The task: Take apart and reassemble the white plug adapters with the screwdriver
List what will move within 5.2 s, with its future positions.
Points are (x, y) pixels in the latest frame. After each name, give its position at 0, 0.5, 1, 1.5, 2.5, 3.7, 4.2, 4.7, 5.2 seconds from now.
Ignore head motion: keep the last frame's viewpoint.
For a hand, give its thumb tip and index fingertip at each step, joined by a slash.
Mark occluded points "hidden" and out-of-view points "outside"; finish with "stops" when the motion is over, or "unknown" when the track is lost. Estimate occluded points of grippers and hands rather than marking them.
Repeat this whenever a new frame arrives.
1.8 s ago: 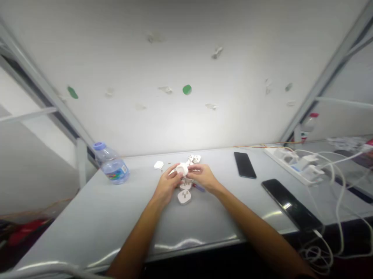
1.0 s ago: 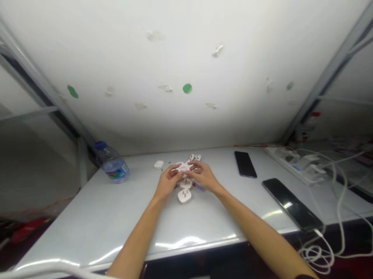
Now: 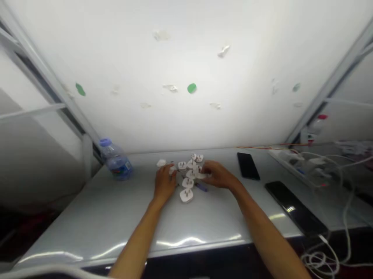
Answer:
white plug adapter: (200, 175) (190, 178) stops
white plug cover: (161, 162) (161, 162) (161, 162) (161, 162) (161, 162) (167, 164) (173, 160) (178, 165) (182, 169)
white plug cover: (173, 169) (172, 168) (179, 168) (183, 166) hidden hidden hidden hidden hidden
white plug base with pins: (199, 158) (199, 158) (198, 159) (196, 161) (194, 160) (194, 159) (196, 159) (189, 165) hidden
left hand: (176, 172)/(176, 165) (172, 171)/(173, 169) (175, 165)/(177, 168) (181, 168)/(180, 164) (178, 167)/(176, 164) (167, 163)/(170, 164) (171, 161)/(170, 159) (177, 164)/(178, 161) (181, 165)/(179, 165)
right hand: (202, 179)/(201, 177) (196, 178)/(194, 179) (199, 157)/(200, 155) (198, 162)/(200, 159) (194, 166)/(195, 162) (195, 158)/(195, 157) (197, 161)/(198, 158) (187, 171)/(188, 163) (184, 175)/(182, 165)

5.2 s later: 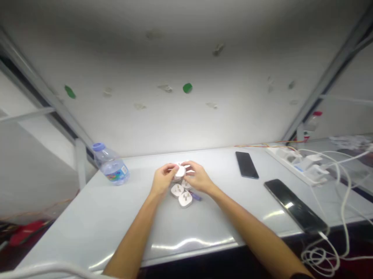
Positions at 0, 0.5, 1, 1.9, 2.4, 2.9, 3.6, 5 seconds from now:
purple-handled screwdriver: (195, 196) (195, 196) (195, 196) (195, 196) (195, 196) (195, 196) (195, 196) (200, 184)
white plug adapter: (185, 198) (185, 198) (185, 198) (185, 198) (185, 198) (185, 198) (185, 198) (188, 189)
left hand: (179, 167)/(178, 167) (179, 166)/(180, 167) (178, 165)/(178, 168) (178, 166)/(178, 169) (178, 166)/(179, 170) (176, 165)/(177, 170) (179, 166)/(179, 168) (192, 190)/(186, 174)
right hand: (183, 177)/(180, 167) (183, 176)/(181, 166) (182, 176)/(180, 165) (181, 178)/(181, 167) (182, 176)/(181, 167) (181, 179)/(180, 169) (188, 177)/(179, 176) (199, 185)/(196, 182)

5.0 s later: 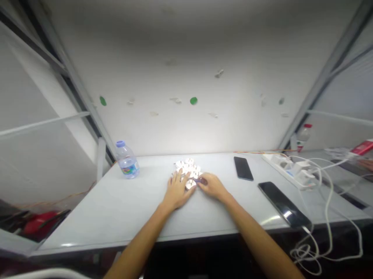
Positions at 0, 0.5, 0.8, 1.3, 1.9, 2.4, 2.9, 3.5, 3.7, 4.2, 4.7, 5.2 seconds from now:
purple-handled screwdriver: (200, 181) (200, 181) (205, 174) (204, 172) (200, 171) (199, 171) (198, 172) (197, 172) (198, 172) (194, 174) stops
left hand: (193, 187)/(189, 173) (186, 192)/(184, 181) (178, 191)/(178, 183) (177, 193)/(179, 184) (176, 193)/(179, 182) (179, 191)/(177, 179) stops
right hand: (199, 183)/(197, 181) (197, 181)/(197, 180) (199, 174)/(199, 173) (202, 171)/(201, 172) (196, 170)/(196, 173) (196, 170)/(196, 171) (196, 171)/(195, 173) (195, 173)/(194, 173) (195, 172)/(194, 173) (194, 172)/(193, 174) stops

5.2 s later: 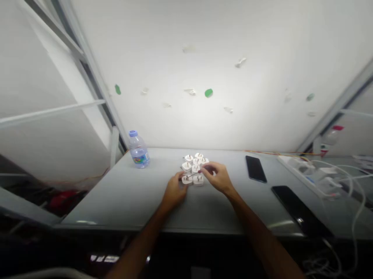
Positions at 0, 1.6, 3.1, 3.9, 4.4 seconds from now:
purple-handled screwdriver: (203, 170) hidden (188, 166) stops

